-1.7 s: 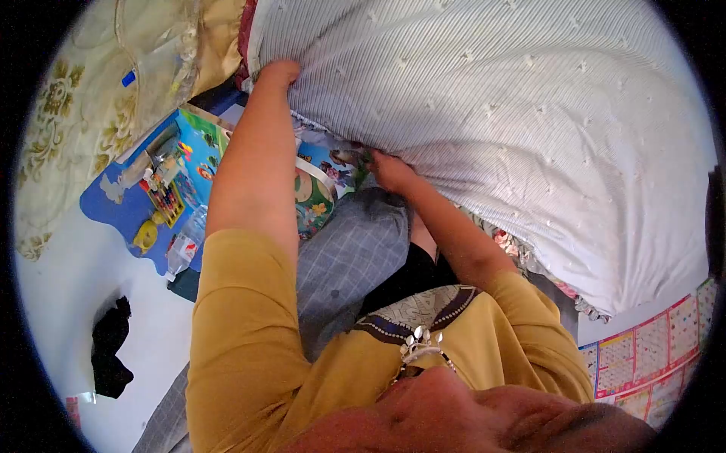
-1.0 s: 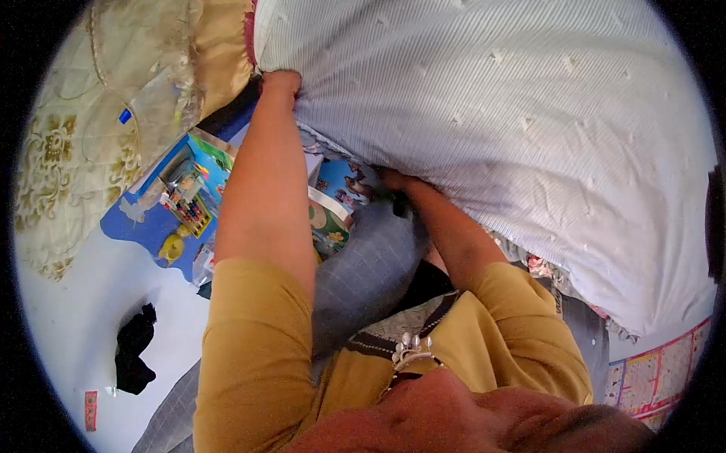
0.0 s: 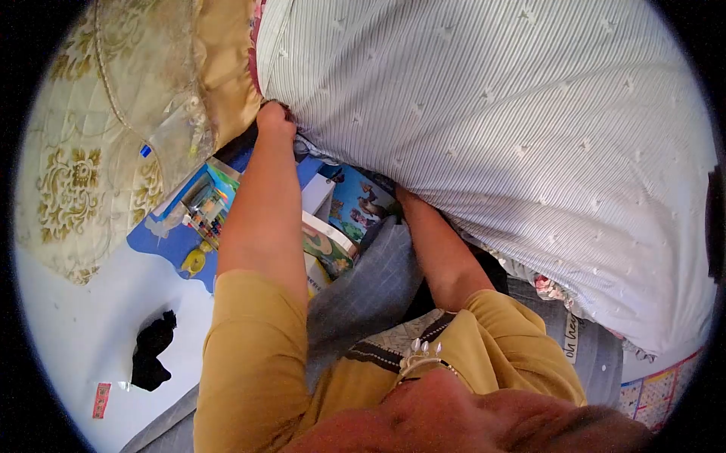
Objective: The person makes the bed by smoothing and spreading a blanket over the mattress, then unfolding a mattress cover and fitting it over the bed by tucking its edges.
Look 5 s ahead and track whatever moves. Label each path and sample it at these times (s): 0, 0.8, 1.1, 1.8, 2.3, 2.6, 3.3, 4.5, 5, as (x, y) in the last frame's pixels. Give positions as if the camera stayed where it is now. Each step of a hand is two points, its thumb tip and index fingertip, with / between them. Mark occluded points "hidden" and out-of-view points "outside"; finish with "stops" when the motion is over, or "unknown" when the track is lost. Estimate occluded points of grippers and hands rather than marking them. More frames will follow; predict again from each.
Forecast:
white striped mattress cover with floral ruffle: (488, 125) (490, 123) (477, 127) (524, 131) (574, 167) (597, 186) (668, 168) (678, 296) (675, 297)
left hand: (278, 104)/(285, 98) (263, 92)/(272, 82) (248, 78)/(263, 67) (285, 98)/(274, 90) (503, 203)/(512, 172) (509, 292)/(509, 277) (495, 290)/(498, 282) (565, 348)/(565, 341) (571, 352)/(568, 342)
right hand: (380, 163)/(382, 155) (380, 175)/(385, 175) (388, 172)/(387, 171) (409, 222)/(407, 209) (539, 285)/(536, 285) (553, 301)/(547, 301) (575, 355)/(574, 350) (603, 389)/(604, 383) (599, 372)/(600, 370)

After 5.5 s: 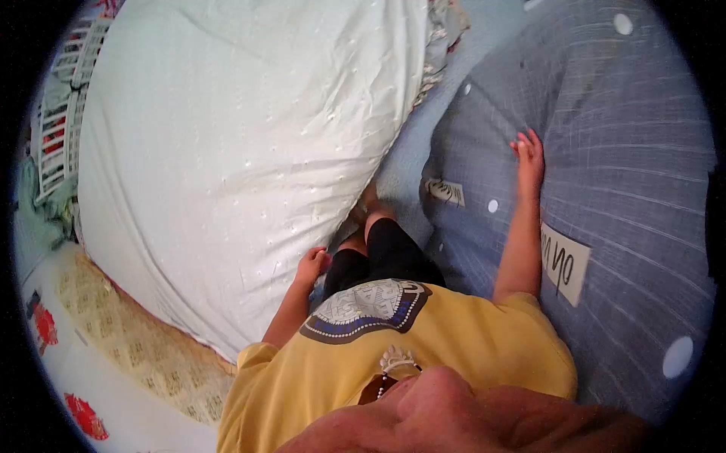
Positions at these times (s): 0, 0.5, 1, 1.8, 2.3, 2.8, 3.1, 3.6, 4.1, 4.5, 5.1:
white striped mattress cover with floral ruffle: (238, 147) (238, 147) (309, 21) (282, 11) (282, 11) (282, 11) (282, 11) (261, 6) (266, 1) outside outside
left hand: (321, 251)/(325, 250) (300, 252)/(303, 253) (416, 65)/(418, 70) (415, 67)/(415, 72) (398, 59)/(395, 66) outside outside outside outside outside outside
right hand: (521, 142)/(526, 131) (519, 94)/(519, 90) (510, 17)/(513, 22) (519, 13)/(520, 12) (576, 75)/(575, 78) outside (597, 4)/(595, 6) outside outside outside unknown

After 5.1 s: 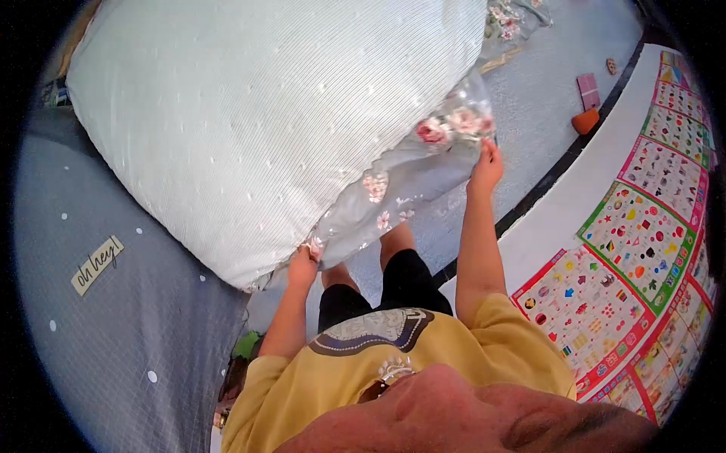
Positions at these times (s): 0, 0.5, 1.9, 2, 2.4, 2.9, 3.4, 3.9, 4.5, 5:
white striped mattress cover with floral ruffle: (255, 102) (307, 22) outside outside outside outside outside (283, 8) stops
left hand: (312, 259)/(311, 256) (399, 208)/(397, 189) (542, 102)/(534, 100) (542, 93)/(534, 92) (575, 62)/(568, 60) (580, 30)/(576, 33) (586, 31)/(582, 34) outside (598, 8)/(592, 8) (595, 18)/(587, 17)
right hand: (485, 147)/(484, 141) (462, 170)/(452, 160) (571, 65)/(569, 66) (569, 68)/(567, 68) (591, 61)/(587, 60) (574, 14)/(571, 15) outside outside outside outside

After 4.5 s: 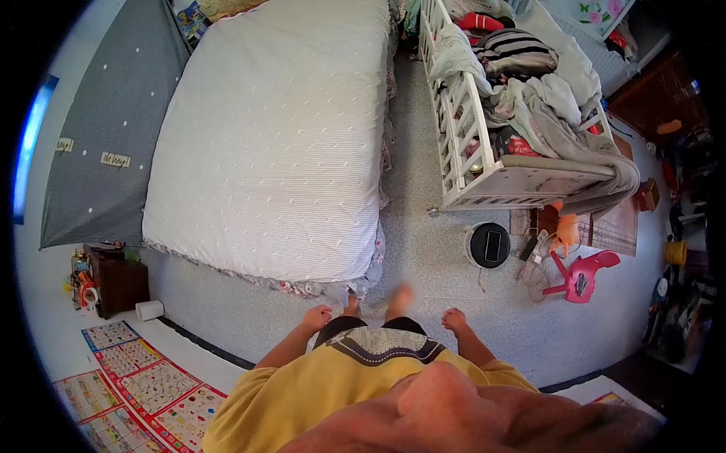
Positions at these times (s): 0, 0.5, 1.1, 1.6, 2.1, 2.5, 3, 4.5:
white striped mattress cover with floral ruffle: (278, 142) (278, 142) (278, 142) (278, 142) (278, 142) (278, 142) (278, 142) (292, 215)
left hand: (330, 315)/(331, 311) (303, 315)/(307, 310) (273, 366)/(274, 362) (279, 373)/(284, 379) (278, 358)/(280, 365) (282, 354)/(284, 363) (285, 368)/(289, 377) (320, 280)/(321, 282)
right hand: (443, 315)/(441, 316) (414, 306)/(413, 306) (376, 307)/(379, 305) (400, 319)/(401, 317) (410, 324)/(411, 322) (412, 324)/(412, 324) (404, 314)/(406, 313) (364, 270)/(369, 269)

